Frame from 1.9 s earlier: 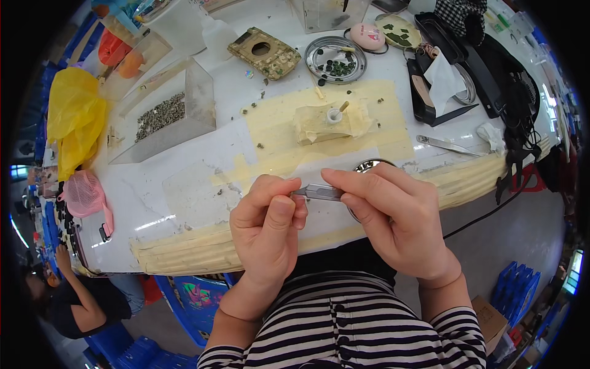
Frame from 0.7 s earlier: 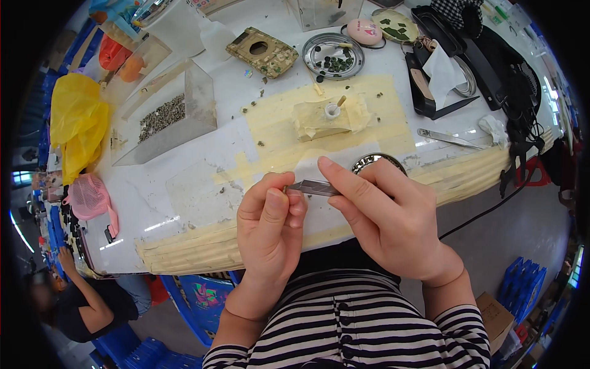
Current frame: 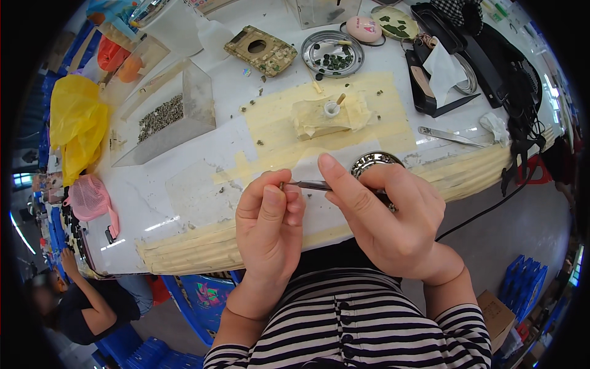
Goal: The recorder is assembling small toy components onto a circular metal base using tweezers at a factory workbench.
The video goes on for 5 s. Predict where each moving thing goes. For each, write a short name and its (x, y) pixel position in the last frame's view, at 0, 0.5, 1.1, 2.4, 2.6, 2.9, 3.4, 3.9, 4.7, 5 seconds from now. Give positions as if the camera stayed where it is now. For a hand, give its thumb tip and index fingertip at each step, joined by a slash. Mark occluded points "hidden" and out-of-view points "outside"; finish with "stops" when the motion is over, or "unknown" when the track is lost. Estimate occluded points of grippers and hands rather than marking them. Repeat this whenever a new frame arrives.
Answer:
metal utility knife: (323, 186) (329, 182) (329, 180) (350, 189) (354, 195) (351, 206) (345, 202) (347, 195) stops
tiny olive toy part: (281, 185) (277, 182) (282, 180) (310, 194) (315, 196) (324, 212) (326, 208) (312, 198) stops
left hand: (259, 190)/(283, 168) (257, 184)/(280, 161) (260, 183)/(285, 160) (303, 202)/(301, 173) (306, 206)/(293, 182) (318, 215)/(294, 206) (319, 214)/(314, 205) (306, 204)/(301, 204) stops
right hand: (343, 196)/(330, 161) (343, 191)/(334, 155) (347, 188)/(335, 154) (364, 192)/(359, 166) (355, 201)/(353, 172) (337, 213)/(335, 198) (330, 207)/(331, 192) (365, 199)/(357, 169) (362, 197)/(344, 172) (363, 199)/(345, 170)

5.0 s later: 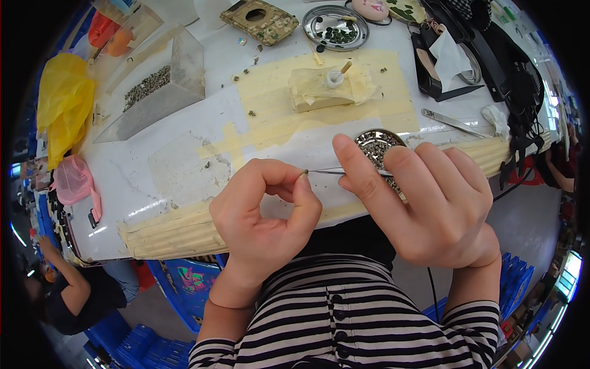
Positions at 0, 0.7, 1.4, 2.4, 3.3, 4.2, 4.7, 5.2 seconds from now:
metal utility knife: (355, 172) (351, 172) (343, 169) (469, 135) (467, 140) stops
tiny olive toy part: (305, 173) (301, 170) (300, 169) (331, 224) (357, 189) (319, 194) (317, 194) (320, 188)
tiny olive toy part: hidden hidden hidden (304, 173) (304, 174) (310, 189) (315, 193) (314, 188)
left hand: (300, 178)/(296, 181) (296, 175)/(289, 179) (292, 175)/(288, 175) (318, 225)/(320, 223) (296, 182)/(293, 173) (297, 196)/(298, 179) (307, 202)/(298, 187) (308, 201)/(320, 190)
right hand: (365, 178)/(348, 143) (360, 172)/(341, 140) (357, 175)/(345, 137) (464, 126)/(468, 122) (361, 196)/(366, 188) (329, 195)/(330, 183) (326, 196)/(328, 184) (337, 205)/(332, 187)

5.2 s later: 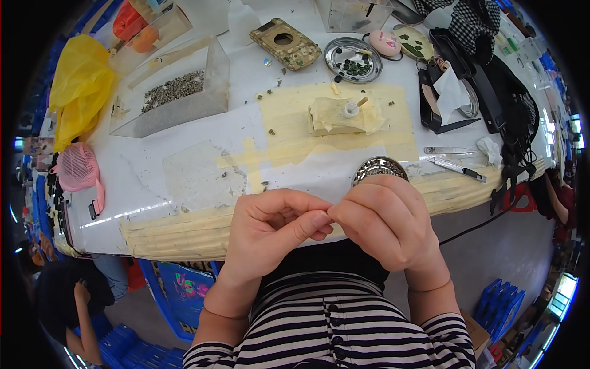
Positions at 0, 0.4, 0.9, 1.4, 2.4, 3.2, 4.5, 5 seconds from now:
left hand: (318, 216)/(328, 207) (314, 211)/(320, 195) (313, 210)/(319, 194) (299, 201)/(315, 193) (310, 201)/(324, 202) (307, 203)/(317, 199) stops
right hand: (343, 221)/(341, 204) (342, 207)/(341, 194) (335, 202)/(333, 194) (333, 204)/(335, 194) (330, 206)/(332, 195) (334, 204)/(335, 194) (329, 203)/(332, 194) (332, 198)/(336, 192)

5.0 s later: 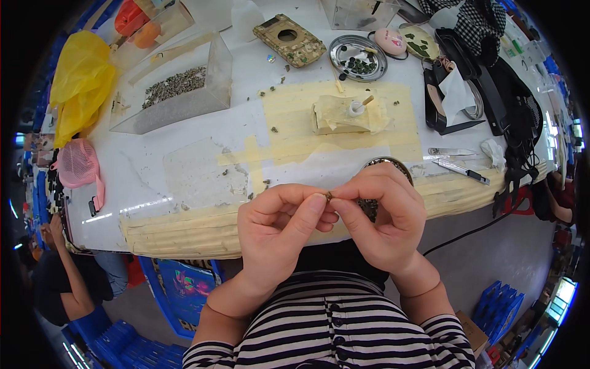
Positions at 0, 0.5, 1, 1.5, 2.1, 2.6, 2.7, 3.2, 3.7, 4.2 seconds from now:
tiny olive toy part: (330, 196) (335, 197) (334, 198) (333, 207) (332, 207) (333, 209) (334, 208) (334, 205) (334, 203) (331, 201)
left hand: (313, 203)/(323, 196) (318, 200)/(323, 193) (317, 200)/(319, 192) (316, 206)/(318, 197) (319, 213)/(326, 204) (322, 213)/(329, 208) (322, 213)/(330, 209) (322, 208)/(330, 209) (325, 214)/(329, 197) (321, 216)/(328, 199)
right hand: (335, 198)/(340, 192) (338, 202)/(341, 193) (334, 207)/(338, 194) (336, 208)/(340, 196) (338, 208)/(343, 197) (343, 212)/(344, 197) (348, 217)/(347, 199) (350, 217)/(350, 203) (344, 204)/(347, 197) (341, 204)/(349, 198)

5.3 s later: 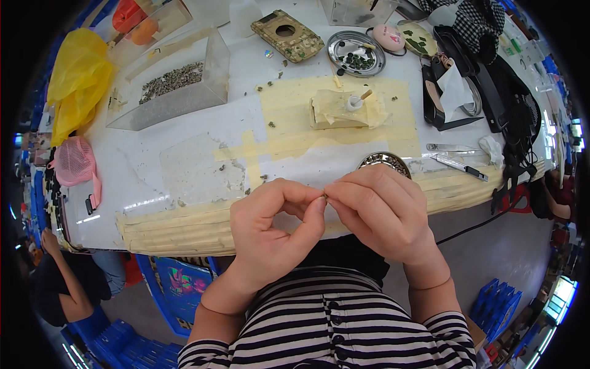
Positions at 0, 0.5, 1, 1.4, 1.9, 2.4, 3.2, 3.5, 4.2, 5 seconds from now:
metal utility knife: (461, 166) (461, 166) (461, 166) (461, 166) (461, 166) (459, 168) (366, 192) (342, 185) (341, 190) (338, 189)
tiny olive toy part: (325, 196) (325, 194) (310, 190) (316, 193) (326, 198) (311, 185) (313, 188) (314, 194) stops
left hand: (319, 204)/(316, 199) (323, 201)/(317, 203) (301, 192)/(305, 190) (301, 193)/(311, 193) (310, 198)/(316, 195) (299, 191)/(304, 184) (300, 192)/(305, 188) (299, 197)/(306, 190) (302, 200)/(306, 199) (299, 199)/(306, 198)
right hand: (341, 203)/(339, 186) (333, 201)/(338, 187) (337, 204)/(335, 193) (330, 204)/(334, 190) (337, 197)/(341, 188) (455, 170)/(458, 162) (334, 210)/(367, 190) (317, 198)/(360, 189) (317, 204)/(362, 193) (319, 198)/(358, 192)

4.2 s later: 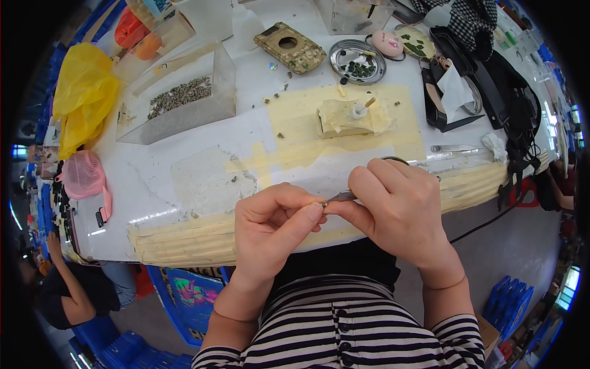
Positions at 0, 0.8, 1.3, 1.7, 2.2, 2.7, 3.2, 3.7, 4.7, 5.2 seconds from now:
metal utility knife: (350, 196) (347, 195) (347, 195) (347, 196) (345, 195) (345, 193) (347, 194) (349, 196) (370, 214) (458, 162)
tiny olive toy part: (324, 204) (324, 204) (324, 203) (323, 204) (323, 203) (323, 201) (325, 202) hidden hidden (299, 226)
right hand: (328, 210)/(370, 198) (329, 205)/(367, 197) (326, 208)/(366, 196) (329, 206)/(366, 198) (325, 209)/(365, 197) (324, 208)/(366, 194) (329, 204)/(366, 196) (333, 208)/(367, 198) (337, 238)/(363, 212) (451, 162)/(454, 154)

